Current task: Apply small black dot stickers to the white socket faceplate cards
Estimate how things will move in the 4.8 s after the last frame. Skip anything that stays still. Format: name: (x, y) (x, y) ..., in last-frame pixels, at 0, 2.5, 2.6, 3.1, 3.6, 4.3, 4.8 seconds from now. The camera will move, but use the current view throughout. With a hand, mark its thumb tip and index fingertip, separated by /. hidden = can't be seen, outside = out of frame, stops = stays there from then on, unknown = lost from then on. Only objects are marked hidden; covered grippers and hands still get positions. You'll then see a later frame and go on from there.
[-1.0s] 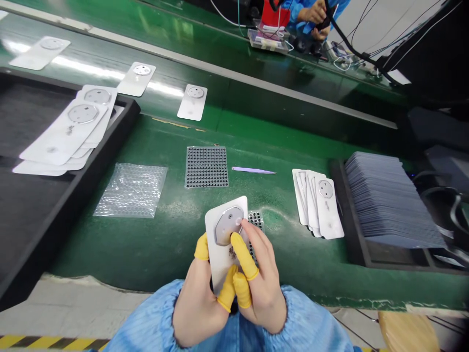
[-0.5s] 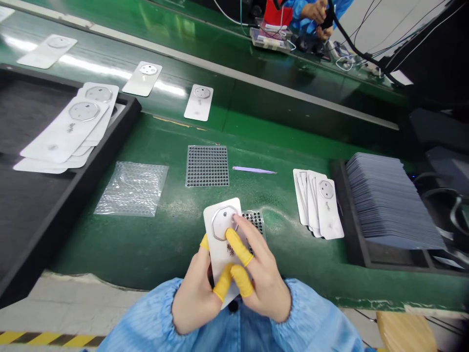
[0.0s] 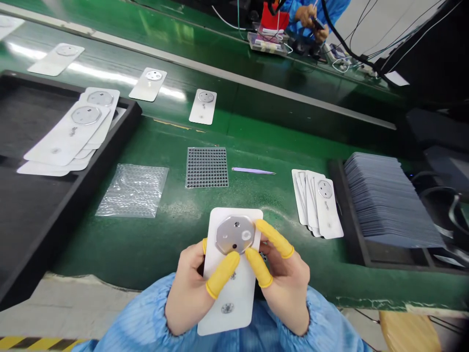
white faceplate card: (230, 271) (212, 261) (214, 260) (160, 196) (152, 181) (143, 164) (143, 164)
white faceplate card: (203, 107) (203, 107) (203, 107) (203, 107) (203, 107) (252, 104) (238, 169)
sheet of black dot stickers: (247, 228) (247, 228) (247, 228) (247, 228) (236, 243) (251, 238) (263, 237)
left hand: (246, 274)/(240, 256) (212, 268)/(210, 239) (208, 266)/(205, 241) (175, 171)/(176, 167) (180, 123)/(176, 116) (244, 107)/(237, 104) unknown

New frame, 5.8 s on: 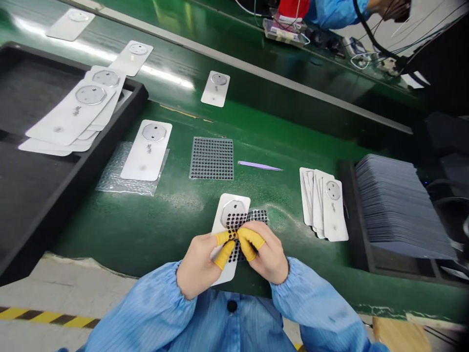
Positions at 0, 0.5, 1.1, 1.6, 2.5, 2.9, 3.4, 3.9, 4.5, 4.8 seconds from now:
white faceplate card: (228, 237) (195, 236) (228, 246) (229, 240) (231, 255) (233, 249) (231, 266) (225, 252) (218, 246) (172, 191)
sheet of black dot stickers: (245, 233) (259, 227) stops
left hand: (234, 245)/(242, 241) (202, 243)/(178, 204) (229, 265)/(233, 234) (228, 265)/(245, 237) (237, 270)/(223, 228) (239, 265)/(234, 232) (242, 261)/(243, 250) (238, 241)/(237, 235) (227, 238)/(222, 227) (187, 173)/(176, 152)
right hand: (245, 240)/(236, 232) (245, 235)/(240, 228) (243, 275)/(235, 253) (234, 278)/(235, 237) (242, 274)/(238, 241) (246, 267)/(240, 238) (251, 255)/(253, 237) (245, 248)/(245, 233) (242, 250)/(242, 240) (239, 229)/(234, 212)

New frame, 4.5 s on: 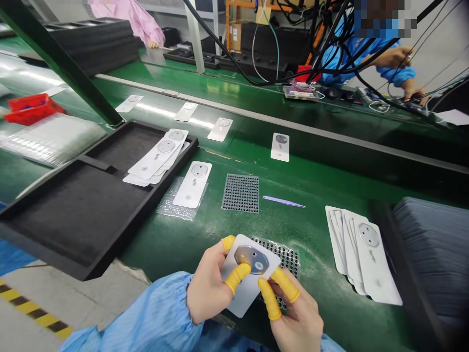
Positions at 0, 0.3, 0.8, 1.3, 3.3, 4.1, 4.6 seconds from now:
white faceplate card: (248, 275) (212, 219) (198, 197) stops
white faceplate card: (280, 147) (280, 147) (280, 147) (280, 147) hidden (317, 275) (314, 260)
sheet of black dot stickers: (282, 264) (282, 264) (271, 269) (271, 269) (251, 250) stops
left hand: (256, 269)/(250, 258) (223, 205)/(215, 187) (204, 198)/(199, 183) (273, 277)/(270, 271) unknown
right hand: (268, 286)/(269, 274) (265, 264)/(261, 245) (281, 257)/(280, 248) (284, 270)/(280, 261) (312, 258)/(308, 248) (297, 285)/(299, 277) (291, 315)/(289, 280)

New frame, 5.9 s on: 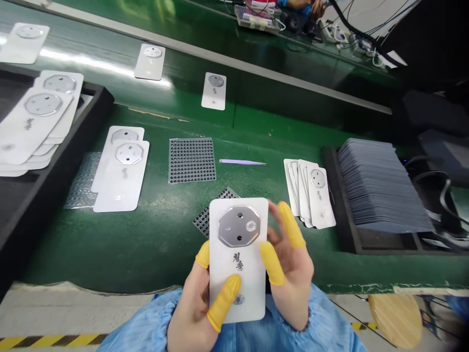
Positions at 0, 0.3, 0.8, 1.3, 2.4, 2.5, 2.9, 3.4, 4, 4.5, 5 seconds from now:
white faceplate card: (237, 259) (225, 258) (220, 270) (218, 259) (60, 172) (53, 177) (6, 265) hidden (151, 256) (162, 241) (170, 240)
white faceplate card: (214, 91) (214, 91) (214, 91) (214, 91) hidden hidden (46, 113) (53, 123) stops
purple tweezers: (242, 162) (242, 162) (242, 162) (242, 162) (242, 162) (242, 162) (242, 162) (242, 162) (238, 161) (188, 234) (186, 235)
left hand: (237, 273)/(229, 238) (235, 262)/(235, 244) (219, 278)/(225, 279) (224, 247)/(229, 235) (58, 159)/(78, 155) (47, 159)/(71, 158) outside/(17, 228) outside/(83, 348) (149, 239)/(156, 217) (148, 259)/(154, 260) (148, 266)/(162, 256)
right hand: (261, 246)/(279, 210) (244, 254)/(246, 234) (240, 268)/(246, 253) (236, 246)/(235, 228) unknown

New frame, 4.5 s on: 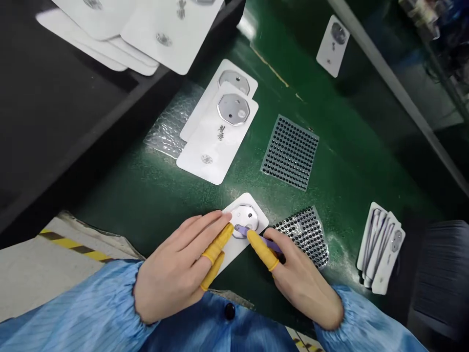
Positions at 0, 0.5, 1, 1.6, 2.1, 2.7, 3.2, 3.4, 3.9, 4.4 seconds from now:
white faceplate card: (233, 235) (235, 233) (235, 234) (228, 241) (231, 249) (314, 336) (250, 243) (298, 314) outside (284, 323)
sheet of black dot stickers: (302, 238) (302, 238) (302, 238) (302, 238) (302, 238) (302, 238) (305, 254) (313, 290) (323, 295) (317, 280)
purple tweezers: (259, 240) (259, 241) (256, 241) (341, 183) (355, 190) stops
left hand: (215, 250)/(220, 254) (212, 257)/(222, 248) (217, 251)/(220, 249) (229, 249)/(237, 219) (228, 252)/(221, 214) (316, 310)/(298, 275) (268, 226)/(251, 176) (326, 297)/(304, 279) (334, 326)/(314, 308) (303, 293)/(303, 297)
right hand: (276, 257)/(249, 238) (267, 259)/(246, 240) (266, 263)/(248, 246) (344, 195)/(338, 178) (262, 228)/(263, 217) (381, 314)/(369, 279) (330, 261)/(331, 250) (341, 286)/(335, 245) (331, 297)/(315, 285) (325, 292)/(305, 278)

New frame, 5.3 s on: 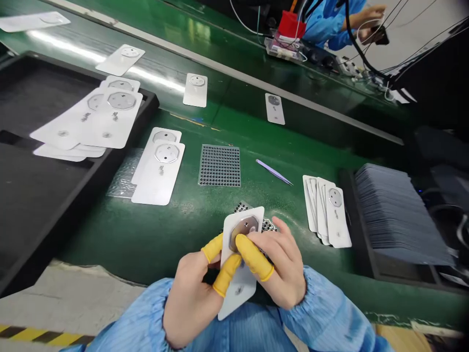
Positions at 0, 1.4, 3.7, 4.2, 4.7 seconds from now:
white faceplate card: (240, 262) (242, 257) (208, 208) (157, 227) (174, 243)
white faceplate card: (275, 109) (275, 109) hidden hidden (76, 109)
left hand: (236, 268)/(242, 264) (240, 257)/(245, 245) (209, 181)/(215, 190) (160, 189)/(174, 191) (188, 216)/(190, 212)
right hand: (257, 259)/(236, 253) (238, 268)/(238, 227) unknown

